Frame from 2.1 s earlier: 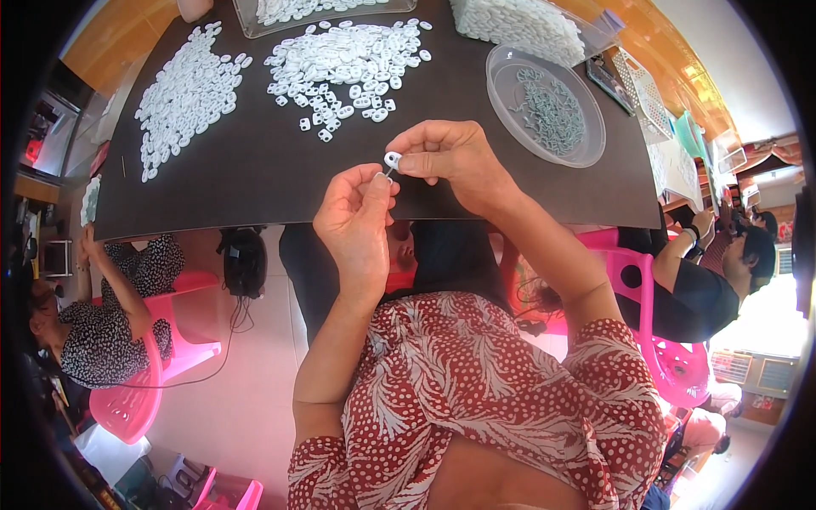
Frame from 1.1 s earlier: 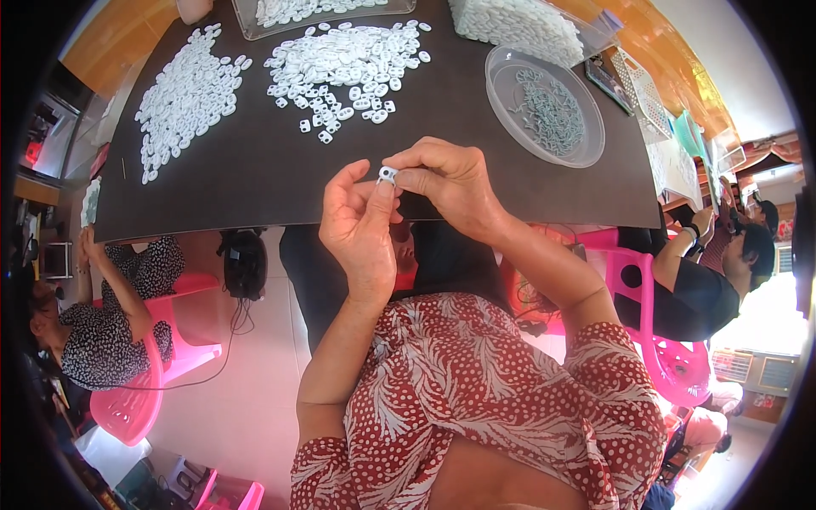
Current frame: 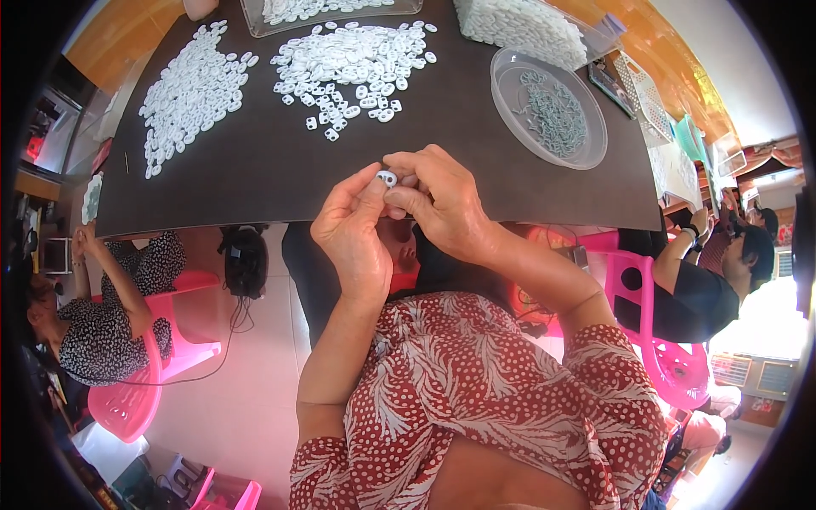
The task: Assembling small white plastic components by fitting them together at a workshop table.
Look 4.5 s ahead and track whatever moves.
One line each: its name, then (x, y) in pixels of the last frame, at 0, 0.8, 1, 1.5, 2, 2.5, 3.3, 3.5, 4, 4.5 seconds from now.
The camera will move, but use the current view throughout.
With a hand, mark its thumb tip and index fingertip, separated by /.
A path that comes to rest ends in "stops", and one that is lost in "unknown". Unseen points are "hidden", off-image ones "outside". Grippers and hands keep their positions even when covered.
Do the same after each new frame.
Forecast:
white oval plastic shell: (386, 178) (388, 184) (388, 187) (386, 192) (387, 194) (391, 199) (396, 212) (396, 213) (483, 89) hidden
white plastic insert: hidden (389, 194) (390, 198) (388, 199) (389, 202) (391, 205) (396, 217) (396, 217) (483, 91) hidden
left hand: (378, 180)/(377, 166) (376, 191)/(376, 172) (374, 194)/(375, 176) (375, 197)/(377, 183) (371, 199)/(379, 184) (376, 206)/(382, 197) (381, 226)/(384, 204) (385, 218)/(384, 204) (377, 136)/(385, 122) (395, 108)/(398, 106)
right hand: (397, 192)/(395, 168) (395, 204)/(395, 179) (395, 205)/(396, 183) (395, 204)/(392, 178) (389, 209)/(396, 182) (389, 207)/(397, 185) (385, 226)/(402, 198) (395, 230)/(403, 199) (492, 94)/(494, 84) outside

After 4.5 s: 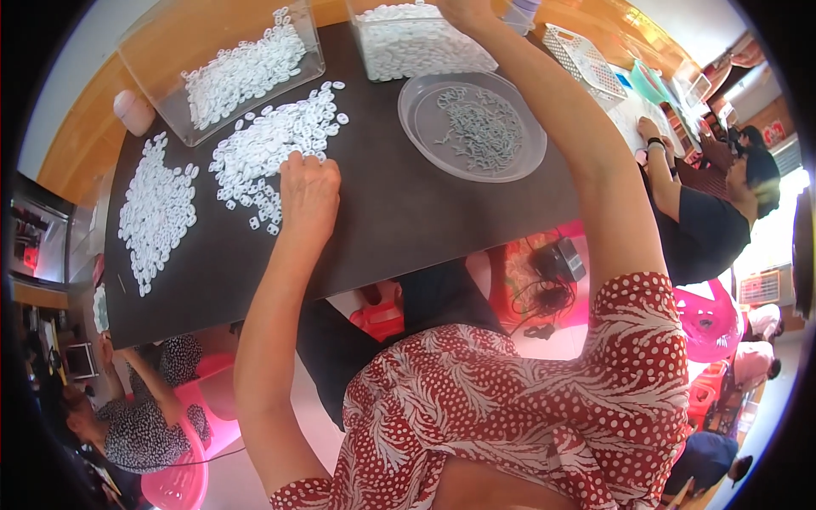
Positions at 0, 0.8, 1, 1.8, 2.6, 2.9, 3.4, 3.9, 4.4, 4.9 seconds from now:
white plastic insert: hidden hidden hidden hidden (368, 255) (364, 254) (357, 252) (350, 260) (346, 268) (344, 272)
left hand: (323, 182)/(325, 180) (344, 220)/(350, 208) (353, 229)/(353, 223) (366, 246)/(365, 241) (366, 251)/(365, 244) (364, 252)/(363, 245) (349, 251)/(348, 239) (347, 262)/(341, 247) (347, 273)/(340, 259) (345, 277)/(340, 266)
right hand: outside (446, 125)/(439, 120) (453, 134)/(447, 130) (456, 133)/(455, 132) (452, 120)/(450, 120) (442, 128)/(439, 128) (443, 122)/(445, 118) (382, 231)/(375, 229) (361, 261)/(352, 249) (359, 264)/(350, 252)

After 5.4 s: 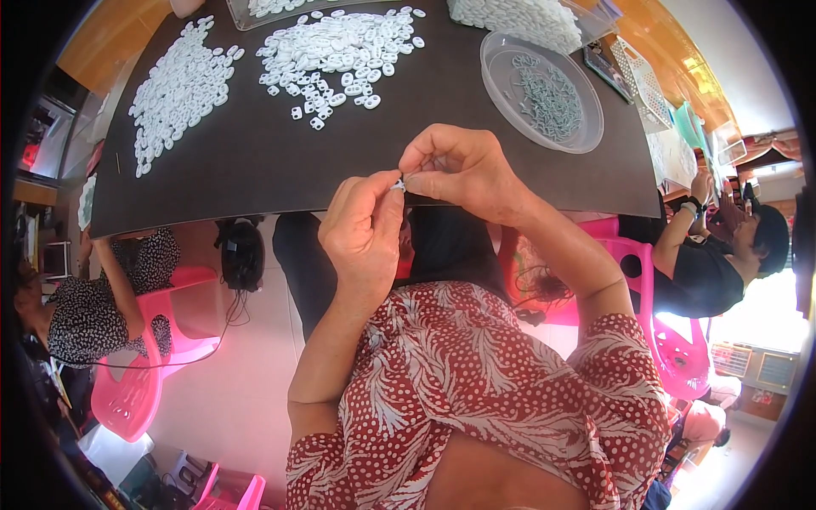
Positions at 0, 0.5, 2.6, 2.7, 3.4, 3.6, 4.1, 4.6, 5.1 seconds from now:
white plastic insert: (398, 186) (399, 183) (364, 156) (365, 157) (371, 163) (371, 167) (369, 172) (374, 172) hidden
small metal spring: (402, 178) (403, 175) (369, 148) (370, 149) (377, 157) (377, 160) (377, 166) hidden hidden
white oval plastic shell: hidden hidden (386, 135) (387, 136) (383, 147) (379, 150) (379, 155) (375, 164) (371, 167)
left hand: (395, 191)/(395, 179) (399, 188)/(398, 174) (364, 159)/(358, 144) (365, 160)/(360, 145) (375, 167)/(363, 147) (375, 170)/(362, 150) (375, 175)/(361, 153) (377, 173)/(365, 153) (368, 173)/(361, 153)
right hand: (412, 182)/(407, 168) (418, 175)/(413, 166) (391, 133)/(385, 135) (392, 132)/(386, 133) (392, 144)/(385, 142) (392, 146)/(386, 148) (393, 150)/(386, 153) (390, 163)/(382, 161) (388, 172)/(379, 163)

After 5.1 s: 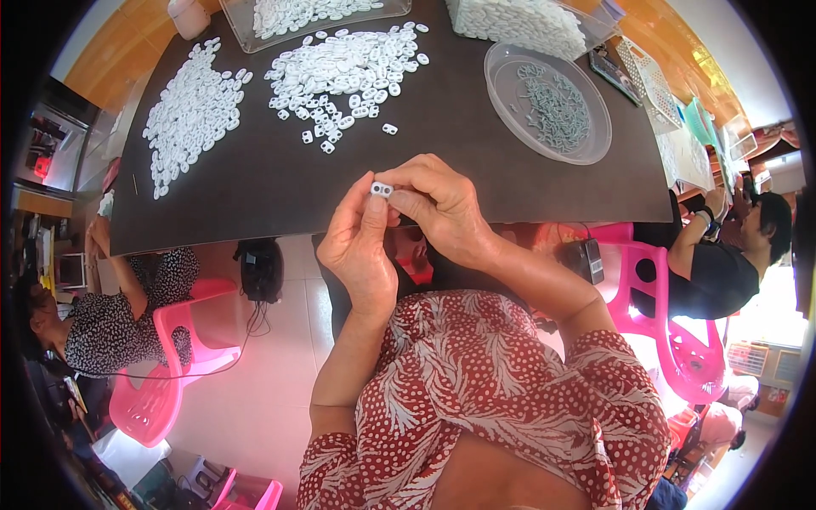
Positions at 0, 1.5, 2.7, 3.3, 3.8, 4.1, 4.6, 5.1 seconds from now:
white plastic insert: hidden (382, 207) (381, 219) (388, 209) (441, 121) hidden hidden hidden
white oval plastic shell: (381, 190) (382, 198) (382, 212) (388, 205) (441, 118) hidden hidden hidden
white plastic insert: (390, 129) (390, 129) (390, 129) (390, 129) (390, 129) (394, 138) (402, 153) (410, 169)
left hand: (378, 196)/(371, 176) (367, 208)/(368, 191) (364, 224)/(368, 205) (374, 213)/(377, 202) (380, 143)/(386, 130) (382, 138)/(388, 137) (388, 150)/(388, 145) (410, 167)/(407, 157)
right hand: (398, 194)/(389, 185) (385, 215)/(386, 185) (377, 225)/(384, 199) (385, 210)/(389, 197) (449, 118)/(452, 112) outside (525, 94)/(523, 88) (509, 106)/(511, 104)

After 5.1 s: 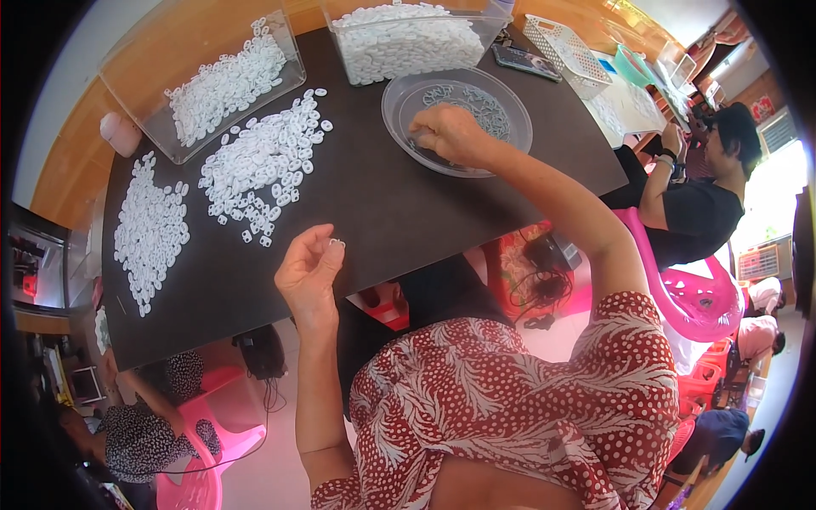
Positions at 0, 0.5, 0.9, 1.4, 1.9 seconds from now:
small metal spring: hidden hidden (388, 134) (320, 177) (318, 175)
right hand: (421, 139)/(423, 136) (422, 134)/(427, 131) (394, 138)/(399, 135) (334, 167)/(325, 158) (325, 174)/(325, 169)

